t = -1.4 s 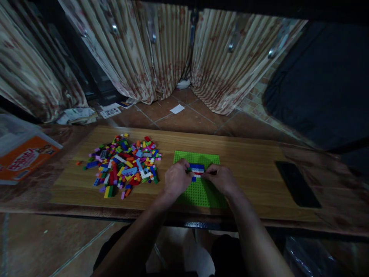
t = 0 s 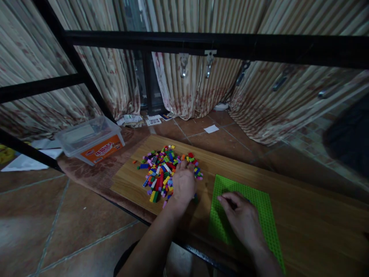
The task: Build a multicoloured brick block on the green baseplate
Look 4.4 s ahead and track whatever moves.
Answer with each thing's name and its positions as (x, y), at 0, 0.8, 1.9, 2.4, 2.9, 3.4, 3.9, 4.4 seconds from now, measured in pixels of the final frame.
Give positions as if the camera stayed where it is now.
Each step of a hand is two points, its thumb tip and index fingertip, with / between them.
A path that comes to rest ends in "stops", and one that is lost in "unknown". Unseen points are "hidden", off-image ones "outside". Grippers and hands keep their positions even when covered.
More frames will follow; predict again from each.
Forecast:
small white brick: hidden (232, 196) (243, 210) (247, 214) (245, 214) stops
left hand: (191, 174)/(195, 169) (228, 195)/(231, 194) (237, 205)/(230, 192) (243, 208)/(229, 191) (242, 208)/(229, 191) (242, 208)/(230, 190) (226, 190)/(224, 182) (214, 180)/(214, 176)
right hand: (220, 197)/(219, 200) (262, 203)/(259, 200) (250, 220)/(248, 218) (255, 216)/(256, 219) (251, 216)/(256, 218) (251, 216)/(255, 220) (261, 202)/(256, 200) (238, 209)/(240, 194)

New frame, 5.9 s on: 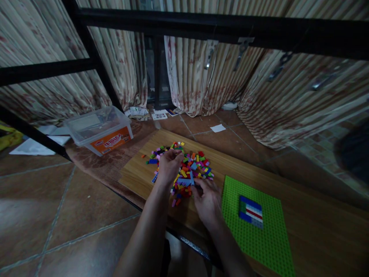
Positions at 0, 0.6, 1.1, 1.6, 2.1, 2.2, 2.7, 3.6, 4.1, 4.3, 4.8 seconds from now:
narrow light blue brick: (192, 178) (194, 175) (212, 175) (223, 175) (229, 178) (228, 179) (224, 183) (251, 199) (263, 207) stops
narrow white brick: hidden hidden hidden hidden (227, 187) (227, 187) (223, 190) (281, 208) (263, 209) (262, 206) (261, 211)
left hand: (186, 155)/(184, 154) (187, 156)/(187, 156) (214, 169)/(211, 172) (222, 175)/(222, 177) (200, 173)/(202, 168) (202, 172)/(203, 168) (225, 179)/(224, 177) (248, 200)/(254, 199) (257, 207)/(261, 206) (263, 214)/(262, 209) (256, 214)/(262, 201)
right hand: (194, 186)/(192, 181) (197, 179)/(195, 178) (213, 179)/(210, 175) (225, 182)/(221, 177) (232, 184)/(227, 185) (231, 184)/(226, 186) (228, 184)/(219, 185) (284, 206)/(276, 198) (268, 211)/(261, 203) (266, 209)/(261, 203) (266, 207)/(258, 203)

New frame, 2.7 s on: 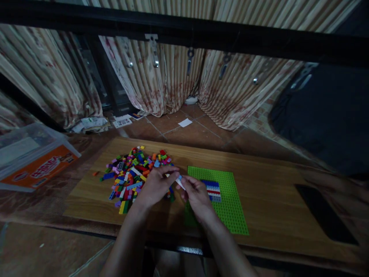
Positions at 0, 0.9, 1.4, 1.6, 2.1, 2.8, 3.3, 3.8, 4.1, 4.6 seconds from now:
narrow light blue brick: (179, 177) (206, 182) (217, 186) stops
narrow white brick: (180, 184) (234, 182) (224, 187) (223, 184) (222, 189) stops
left hand: (180, 173)/(181, 171) (206, 185)/(210, 181) (214, 187)/(217, 185) (219, 192)/(219, 187) (215, 194)/(217, 181) (217, 195)/(223, 183) (217, 193)/(222, 179) (217, 195)/(221, 177) stops
right hand: (182, 177)/(178, 180) (231, 179)/(227, 174) (223, 187)/(219, 182) (222, 187)/(219, 182) (222, 185)/(217, 183) (222, 184)/(216, 182) (222, 184)/(216, 182) stops

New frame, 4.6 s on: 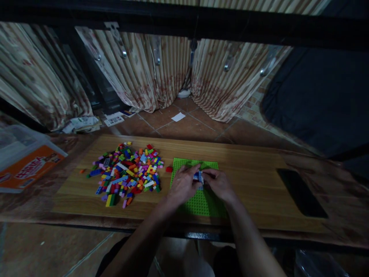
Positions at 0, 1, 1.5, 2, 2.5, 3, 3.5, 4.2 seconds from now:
long white brick: (122, 166) (122, 166) (122, 166) (122, 169) (131, 161) (170, 165) (182, 170) (197, 178)
left hand: (200, 185)/(202, 167) (114, 152)/(116, 149) (101, 154)/(103, 153) (119, 170)/(124, 163) (126, 165)/(130, 162) (168, 167)/(169, 164) (183, 167)/(181, 161) (197, 176)/(195, 166)
right hand: (202, 173)/(199, 174) (158, 188)/(156, 183) (156, 186)/(153, 179) (153, 184)/(149, 180) (158, 178)/(154, 175) (177, 168)/(176, 165) (183, 174)/(181, 174) (197, 187)/(195, 169)

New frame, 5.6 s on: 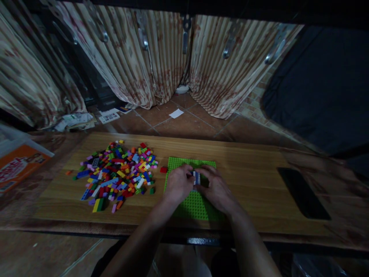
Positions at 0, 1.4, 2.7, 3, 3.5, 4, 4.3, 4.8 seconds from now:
long light blue brick: (107, 183) (107, 183) (107, 183) (106, 184) (103, 186) (129, 160) (148, 160) (174, 173)
left hand: (191, 178)/(194, 172) (157, 170)/(163, 162) (147, 162)/(152, 156) (99, 154)/(102, 150) (73, 160)/(76, 157) (116, 158)/(120, 156) (150, 162)/(153, 161) (176, 173)/(179, 171)
right hand: (196, 186)/(194, 171) (200, 169)/(197, 168) (171, 179)/(169, 177) (135, 188)/(131, 184) (110, 187)/(104, 185) (132, 168)/(133, 166) (150, 170)/(151, 168) (173, 186)/(170, 168)

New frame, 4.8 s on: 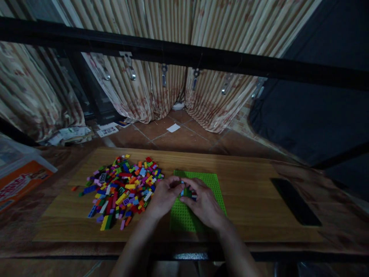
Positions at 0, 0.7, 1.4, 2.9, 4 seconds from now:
long light blue brick: (183, 185) (198, 188) stops
left hand: (185, 185)/(187, 184) (193, 188)/(197, 185) (194, 189)/(196, 186) (117, 183)/(116, 179) (169, 176)/(168, 176)
right hand: (182, 199)/(179, 180) (200, 197)/(196, 184) (200, 196)/(194, 186) (199, 197)/(195, 187) (191, 191)/(188, 182)

